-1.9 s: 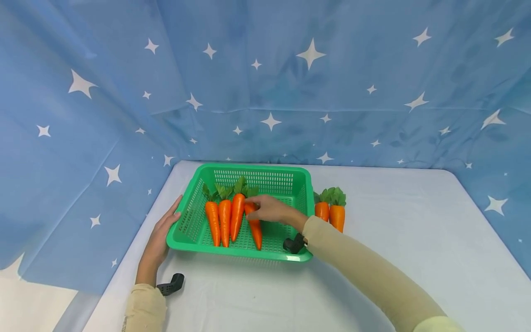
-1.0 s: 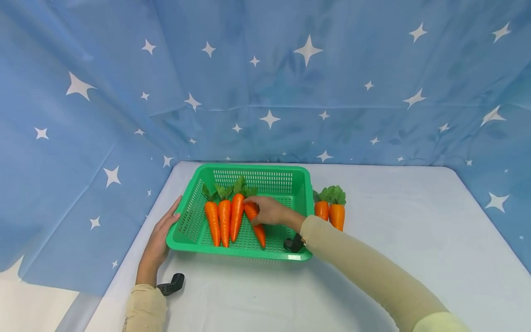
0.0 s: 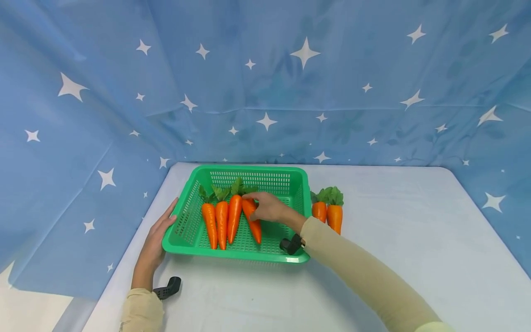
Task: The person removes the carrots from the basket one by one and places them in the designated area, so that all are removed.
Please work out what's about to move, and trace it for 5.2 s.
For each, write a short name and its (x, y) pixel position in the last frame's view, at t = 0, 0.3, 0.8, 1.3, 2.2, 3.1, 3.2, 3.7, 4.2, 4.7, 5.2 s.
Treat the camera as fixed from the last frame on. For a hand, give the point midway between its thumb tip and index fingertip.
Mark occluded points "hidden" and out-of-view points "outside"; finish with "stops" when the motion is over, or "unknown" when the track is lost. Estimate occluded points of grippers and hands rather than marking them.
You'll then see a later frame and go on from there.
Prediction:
orange carrot with green leaves: (252, 219) (251, 216) (252, 212) (254, 207) (277, 202) (299, 200) (301, 200) (310, 201) (319, 204) (337, 208) (351, 211)
right hand: (249, 210) (249, 206) (250, 201) (253, 196) (277, 188) (301, 187) (304, 187) (314, 187) (324, 191) (342, 195) (356, 199)

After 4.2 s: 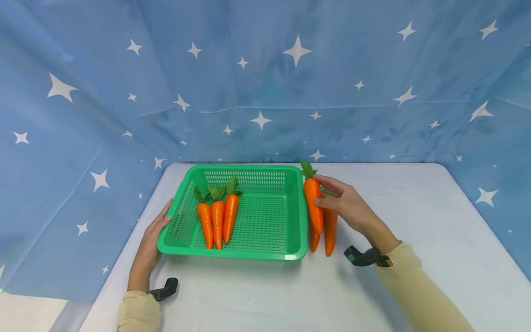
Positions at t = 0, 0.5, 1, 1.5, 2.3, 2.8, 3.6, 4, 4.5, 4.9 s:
orange carrot with green leaves: (314, 203) (334, 201) (351, 203) (353, 210) (356, 214) (354, 214) (349, 216) (347, 210) stops
right hand: (319, 190) (337, 193) (350, 197) (352, 203) (349, 209) (348, 209) (350, 206) (354, 198) (352, 184) (339, 176)

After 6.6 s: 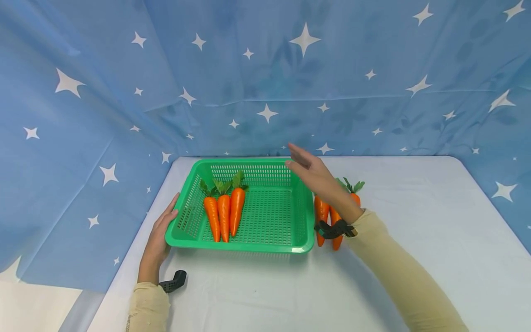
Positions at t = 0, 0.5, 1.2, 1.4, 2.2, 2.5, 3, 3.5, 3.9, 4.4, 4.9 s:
right hand: (291, 151) (276, 158) (263, 166) (258, 168) (243, 169) (242, 173) (239, 180) (239, 189) (239, 192) (236, 197) (235, 199)

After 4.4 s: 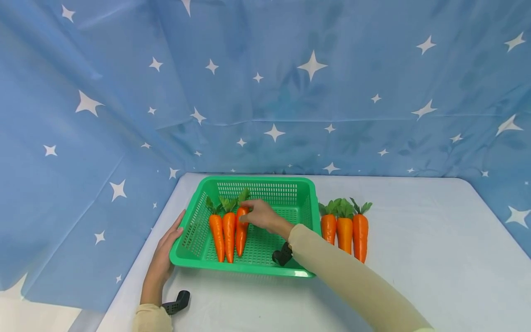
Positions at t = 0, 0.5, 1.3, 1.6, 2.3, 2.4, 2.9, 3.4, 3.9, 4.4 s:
orange carrot with green leaves: (241, 230) (242, 229) (245, 228) (246, 228) (247, 228) (246, 227) (243, 224) (241, 219) (242, 212) (256, 207)
right hand: (242, 213) (240, 215) (243, 217) (243, 216) (245, 216) (244, 215) (241, 212) (239, 207) (241, 198) (255, 193)

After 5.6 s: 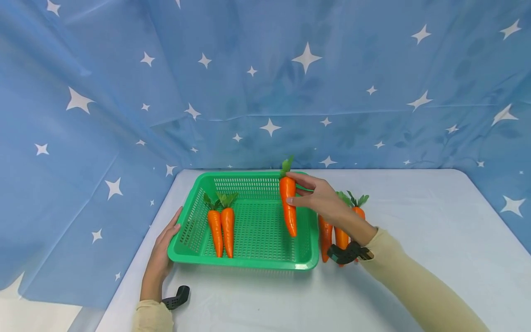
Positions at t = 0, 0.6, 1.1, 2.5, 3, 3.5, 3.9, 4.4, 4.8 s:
orange carrot with green leaves: (289, 204) (309, 206) (331, 208) (368, 216) (380, 223) (382, 226) (378, 227) stops
right hand: (291, 187) (313, 191) (335, 195) (372, 202) (383, 206) (381, 211) (378, 213) stops

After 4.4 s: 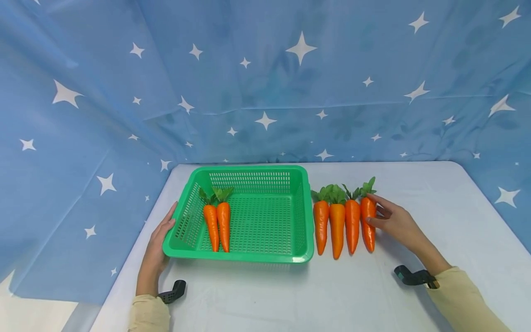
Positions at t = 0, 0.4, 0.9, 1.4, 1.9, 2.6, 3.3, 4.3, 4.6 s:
right hand: (371, 208) (372, 207) (376, 205) (381, 196) (384, 183) (375, 168) (345, 160) (313, 147) (300, 145)

